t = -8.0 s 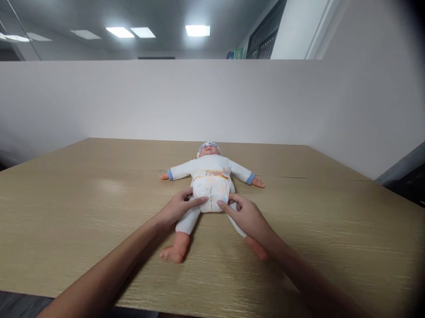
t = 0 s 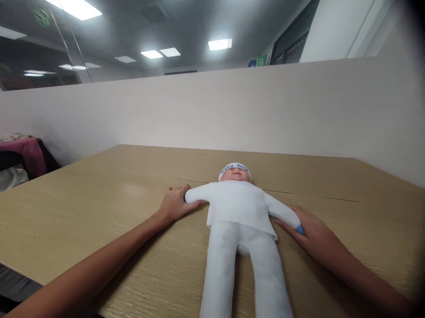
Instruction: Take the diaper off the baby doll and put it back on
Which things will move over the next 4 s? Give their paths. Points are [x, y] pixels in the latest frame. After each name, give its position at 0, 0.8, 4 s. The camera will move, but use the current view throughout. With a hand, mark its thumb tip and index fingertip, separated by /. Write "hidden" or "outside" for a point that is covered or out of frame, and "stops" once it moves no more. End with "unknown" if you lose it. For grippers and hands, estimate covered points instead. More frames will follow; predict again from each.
left hand: [204, 201]/[191, 197] [201, 179]/[198, 171] unknown
right hand: [277, 215]/[280, 212] [274, 187]/[275, 179] outside/[240, 274]

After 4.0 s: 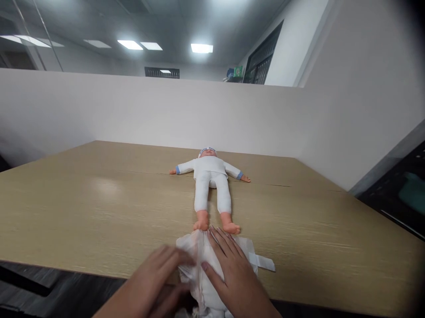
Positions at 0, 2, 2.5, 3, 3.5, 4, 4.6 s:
baby doll in white outfit: [210, 170] [198, 150] [206, 164] [207, 169] [210, 163] stops
white diaper with orange print: [211, 272] [204, 200] [206, 201] [206, 201] [206, 201] [206, 201] [211, 178]
right hand: [207, 261]/[206, 232] [216, 183]/[212, 181] [225, 193]/[218, 179] [239, 209]/[223, 207] [237, 209]/[222, 208] [223, 216]/[218, 202] [225, 171]/[225, 176]

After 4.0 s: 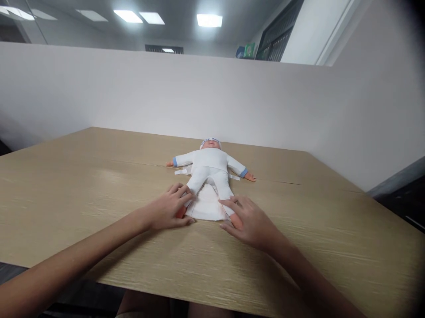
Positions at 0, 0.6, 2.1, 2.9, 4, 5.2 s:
white diaper with orange print: [207, 202] [214, 175] [214, 183] [213, 188] stops
left hand: [193, 219]/[197, 201] [201, 162]/[197, 167] [193, 166]/[192, 160] [230, 176]/[229, 168] [230, 176]/[227, 167] [231, 179]/[224, 156]
right hand: [225, 219]/[220, 202] [230, 167]/[229, 173] [240, 188]/[244, 189] [245, 185]/[251, 195] [232, 172]/[233, 176] [223, 169]/[225, 171]

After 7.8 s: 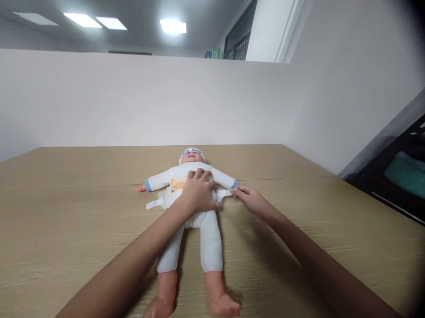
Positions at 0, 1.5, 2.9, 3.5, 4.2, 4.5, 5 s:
left hand: [219, 205]/[216, 191] [159, 199]/[154, 200] [170, 177]/[167, 184] [156, 182]/[149, 181] [187, 176]/[182, 172] [177, 170]/[180, 169] [177, 177]/[175, 176]
right hand: [230, 188]/[236, 198] [204, 195]/[195, 181] [169, 191]/[169, 176] [170, 192]/[168, 202] [177, 185]/[187, 184] [180, 175]/[191, 183] [190, 180]/[191, 177]

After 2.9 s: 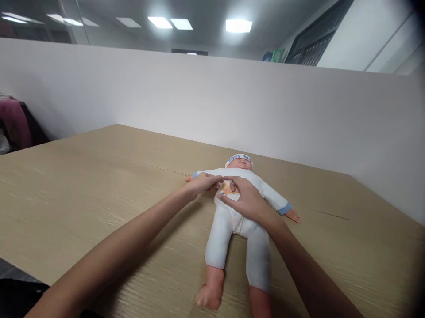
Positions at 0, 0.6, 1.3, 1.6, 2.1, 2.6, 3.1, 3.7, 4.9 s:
white diaper with orange print: [236, 209] [237, 212] [240, 213] [240, 213] [239, 214] [245, 213] [243, 214] [244, 215] [242, 218]
left hand: [223, 180]/[217, 186] [209, 181]/[200, 177] [244, 185]/[236, 179] [234, 177]/[233, 176] [228, 182]/[224, 180] [241, 240]/[232, 235] [238, 231]/[226, 232] [236, 232]/[227, 230] [238, 226]/[232, 221]
right hand: [220, 194]/[221, 179] [221, 195]/[217, 204] [230, 190]/[240, 192] [235, 182]/[245, 194] [243, 189]/[245, 187] [253, 249]/[250, 245] [246, 238]/[245, 238] [246, 238]/[250, 234] [253, 236]/[257, 231]

